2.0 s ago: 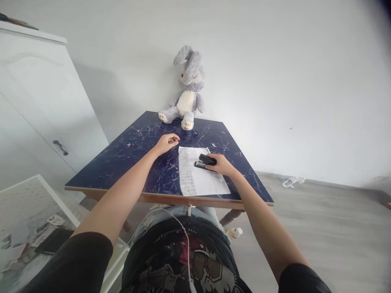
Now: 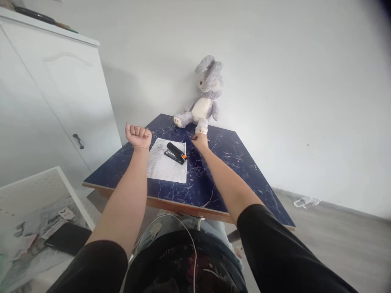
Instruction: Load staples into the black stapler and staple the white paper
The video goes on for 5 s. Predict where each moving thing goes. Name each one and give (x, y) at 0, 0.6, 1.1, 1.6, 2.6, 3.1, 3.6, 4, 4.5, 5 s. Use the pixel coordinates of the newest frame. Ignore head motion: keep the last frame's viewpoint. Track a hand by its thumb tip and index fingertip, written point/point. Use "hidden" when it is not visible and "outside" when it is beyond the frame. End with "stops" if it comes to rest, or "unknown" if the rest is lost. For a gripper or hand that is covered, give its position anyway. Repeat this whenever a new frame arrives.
black stapler: (175, 153) (175, 153) (186, 159) (211, 165) (215, 166) (213, 165) (210, 159) (209, 159) (217, 157) (216, 165)
white paper with writing: (167, 160) (167, 160) (167, 160) (204, 176) (209, 177) stops
left hand: (123, 123)/(132, 136) (129, 121)/(135, 134) (136, 115)/(138, 131) (200, 153)/(203, 153) (200, 142)/(203, 151) (201, 143)/(202, 151) (208, 152)/(205, 152) (207, 153)/(203, 153) (202, 145)/(199, 146) (209, 151)/(207, 150)
right hand: (193, 142)/(191, 140) (172, 140)/(173, 145) (187, 166)/(187, 162) (212, 170)/(209, 163) (226, 171)/(214, 163) (214, 174)/(210, 164) (214, 164)/(206, 158) (213, 164)/(206, 158) (217, 163)/(216, 154) (215, 166)/(212, 162)

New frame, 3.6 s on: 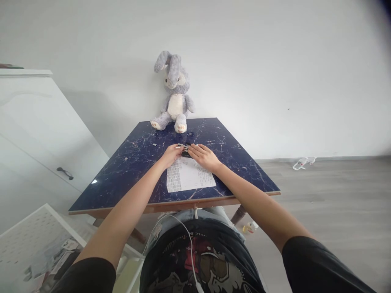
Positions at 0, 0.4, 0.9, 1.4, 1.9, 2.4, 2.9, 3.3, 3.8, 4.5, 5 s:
black stapler: (189, 152) (189, 152) (196, 149) (195, 156) stops
left hand: (185, 146)/(185, 147) (185, 147)/(184, 148) (179, 141)/(178, 143) (184, 145)/(184, 144) (194, 153)/(188, 146) (196, 154)/(191, 151) (195, 152)/(193, 152) (196, 152)/(192, 152) (162, 143)/(160, 143) (170, 143)/(172, 144) (183, 152)/(184, 151)
right hand: (195, 156)/(186, 152) (194, 156)/(186, 153) (198, 153)/(196, 146) (196, 157)/(194, 154) (196, 155)/(195, 150) (196, 152)/(194, 149) (196, 151)/(194, 148) (196, 151)/(195, 151) (220, 150)/(217, 150) (197, 163)/(194, 154) (197, 163)/(196, 157)

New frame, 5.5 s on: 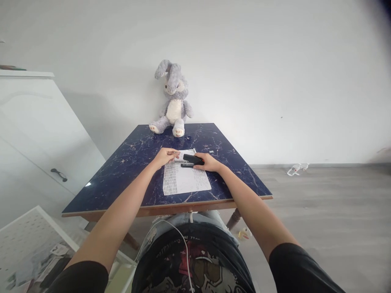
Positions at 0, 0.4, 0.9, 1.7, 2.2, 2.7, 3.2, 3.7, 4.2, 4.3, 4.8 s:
black stapler: (192, 161) (193, 161) (193, 161) (194, 160) (193, 159) (210, 148) (205, 156) (199, 163) stops
left hand: (180, 154)/(180, 154) (181, 158)/(181, 157) (181, 163)/(181, 162) (177, 166)/(179, 162) (185, 161)/(185, 158) (183, 161)/(185, 158) (180, 161)/(181, 155) (186, 166)/(191, 161) (187, 178)/(194, 168) stops
right hand: (195, 167)/(195, 162) (195, 167)/(195, 162) (195, 168)/(194, 162) (195, 166)/(195, 161) (193, 162)/(194, 159) (209, 151)/(211, 148) (204, 159)/(204, 156) (201, 169)/(199, 165) (196, 155)/(198, 162) (194, 154)/(198, 162) (186, 164)/(190, 163)

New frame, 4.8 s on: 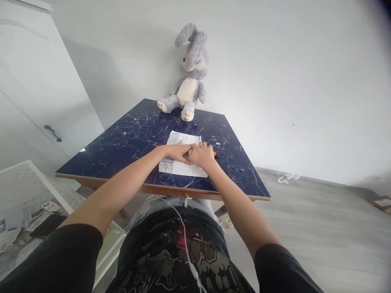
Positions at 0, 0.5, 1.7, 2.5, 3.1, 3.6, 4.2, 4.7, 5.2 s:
black stapler: (203, 154) (202, 154) (215, 156) (193, 151) (158, 143) (170, 145) (190, 146) stops
white paper with writing: (184, 155) (184, 155) (211, 168) (190, 161) (156, 153) (189, 157) stops
left hand: (190, 165)/(198, 153) (191, 164)/(200, 150) (181, 137)/(183, 141) (118, 103)/(126, 116) (110, 100)/(122, 112) (146, 105)/(146, 109) (181, 136)/(183, 135) (182, 130)/(182, 136) (181, 125)/(183, 136)
right hand: (192, 150)/(194, 149) (197, 157)/(196, 153) (211, 158)/(216, 155) (193, 139)/(192, 135) (165, 134)/(159, 127) (180, 148)/(171, 140) (191, 151)/(191, 142) (199, 148)/(196, 141) (201, 146)/(197, 142)

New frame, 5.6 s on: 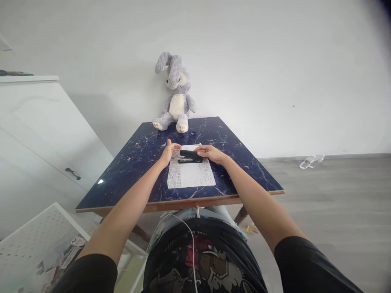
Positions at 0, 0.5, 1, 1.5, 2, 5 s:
left hand: (169, 137)/(180, 148) (176, 142)/(176, 145) (181, 149)/(181, 147) (175, 141)/(172, 141) (185, 150)/(183, 145) (171, 147)/(176, 148)
right hand: (196, 155)/(194, 153) (195, 151)/(191, 148) (191, 154)/(184, 154) (195, 155)/(196, 150) (188, 154)/(187, 147) (176, 173)/(180, 181)

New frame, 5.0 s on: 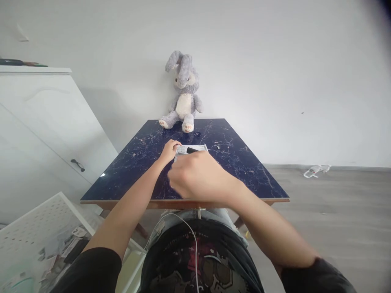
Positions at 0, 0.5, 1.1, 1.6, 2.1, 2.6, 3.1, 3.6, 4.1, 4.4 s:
black stapler: (194, 151) (194, 151) (194, 154) (196, 155) (196, 155) (196, 155) (199, 154) (197, 154) (215, 147) (212, 149)
white paper with writing: (184, 151) (184, 151) (184, 151) (184, 151) (184, 151) (184, 151) (184, 151) (184, 151) (194, 166) (191, 163)
left hand: (176, 146)/(181, 147) (179, 141)/(178, 142) (187, 147)/(184, 146) (188, 157)/(187, 154) (186, 155)/(187, 154) (186, 157)/(186, 155) (184, 156)/(185, 151) (190, 154)/(189, 151) (192, 159)/(193, 153) (188, 157)/(189, 151)
right hand: (183, 172)/(187, 180) (189, 155)/(193, 161) (191, 153)/(191, 147) (194, 157)/(195, 154) (195, 157)/(195, 154) (195, 157)/(195, 154) (197, 154)/(196, 152) (195, 154)/(194, 151) (213, 148)/(215, 147) (210, 149)/(211, 148)

